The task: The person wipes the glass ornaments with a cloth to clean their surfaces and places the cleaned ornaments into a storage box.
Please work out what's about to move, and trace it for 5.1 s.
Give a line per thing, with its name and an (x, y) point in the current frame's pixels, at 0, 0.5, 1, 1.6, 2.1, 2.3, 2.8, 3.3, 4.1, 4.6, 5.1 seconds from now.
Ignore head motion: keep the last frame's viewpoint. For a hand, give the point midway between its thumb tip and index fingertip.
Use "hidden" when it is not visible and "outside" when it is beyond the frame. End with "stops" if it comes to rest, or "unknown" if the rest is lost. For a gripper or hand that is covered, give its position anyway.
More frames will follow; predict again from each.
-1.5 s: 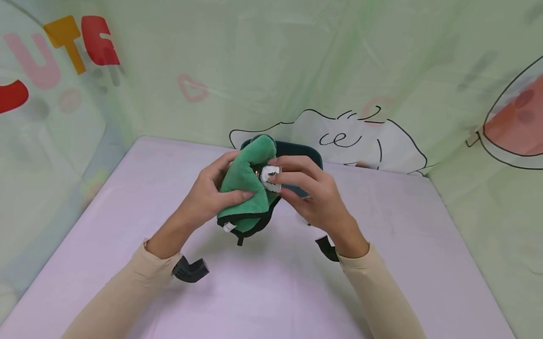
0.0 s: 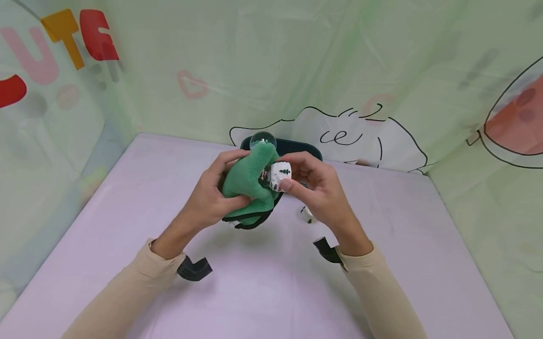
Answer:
right hand: (292, 173) (285, 179) (284, 181) (287, 183) (287, 179) (287, 179) (285, 181) (285, 176) (284, 178) (283, 177) (283, 172)

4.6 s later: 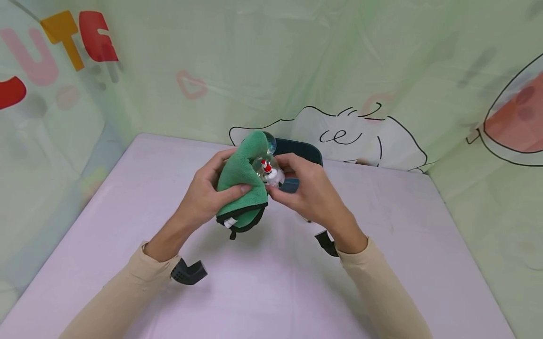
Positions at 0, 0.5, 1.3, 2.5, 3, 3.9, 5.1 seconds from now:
green cloth with black trim: (242, 182) (243, 180) (243, 181) (219, 188) (215, 188) (214, 189) (218, 188)
small Santa snow globe with white base: (269, 171) (269, 169) (274, 170) (293, 153) (290, 151) (286, 159) (285, 161)
left hand: (260, 170) (261, 169) (260, 168) (229, 178) stops
right hand: (282, 176) (282, 172) (284, 171) (302, 152) (301, 150) (297, 158) (314, 164)

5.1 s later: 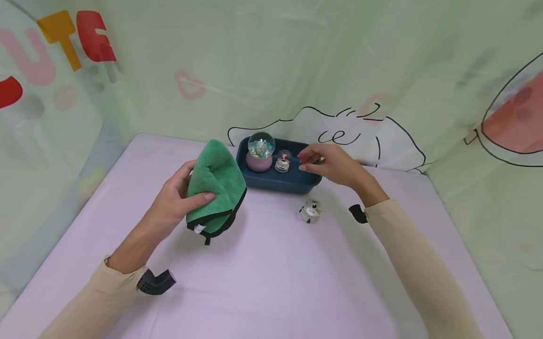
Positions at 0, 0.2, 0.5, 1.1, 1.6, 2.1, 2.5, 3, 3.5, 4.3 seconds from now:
green cloth with black trim: (216, 188) (218, 188) (219, 189) (224, 190) (223, 191) (226, 188) (230, 180) (238, 178) (245, 179) (249, 183)
small snow globe with white figure and lettered base: (311, 211) (311, 211) (311, 211) (311, 210) (311, 210) (309, 201) (303, 190) (295, 185) (284, 185) (268, 178)
left hand: (226, 179) (227, 179) (229, 180) (235, 181) (235, 182) (236, 179) (239, 173) (246, 172) (257, 173) (266, 174)
right hand: (312, 164) (318, 184) (323, 200) (323, 210) (323, 211) (319, 203) (312, 195) (305, 191) (295, 191) (283, 179)

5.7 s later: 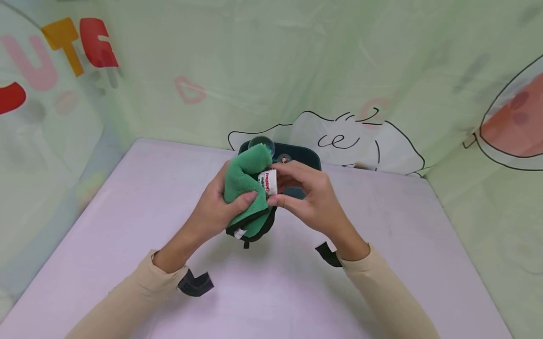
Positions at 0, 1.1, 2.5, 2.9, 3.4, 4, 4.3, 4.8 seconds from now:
right hand: (281, 186) (274, 183) (282, 189) (282, 184) (283, 180) (275, 192) (275, 197) (276, 191)

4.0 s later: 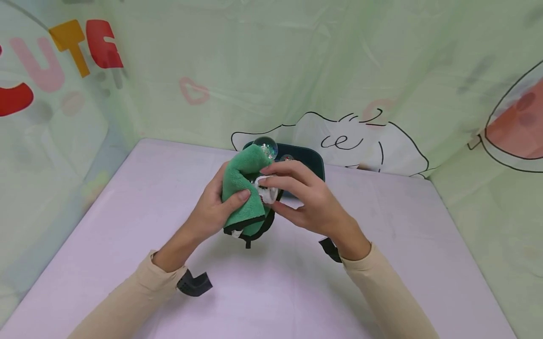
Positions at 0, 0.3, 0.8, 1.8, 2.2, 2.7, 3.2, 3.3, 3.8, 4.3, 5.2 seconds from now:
small snow globe with white figure and lettered base: (266, 188) (266, 191) (265, 191) (269, 189) (265, 187) (264, 189) (262, 191) (261, 190) (262, 190) (265, 185) (269, 175)
right hand: (279, 192) (279, 197) (280, 192) (284, 185) (281, 187) (276, 190) (278, 195) (277, 195) (277, 192) (281, 186) (290, 175)

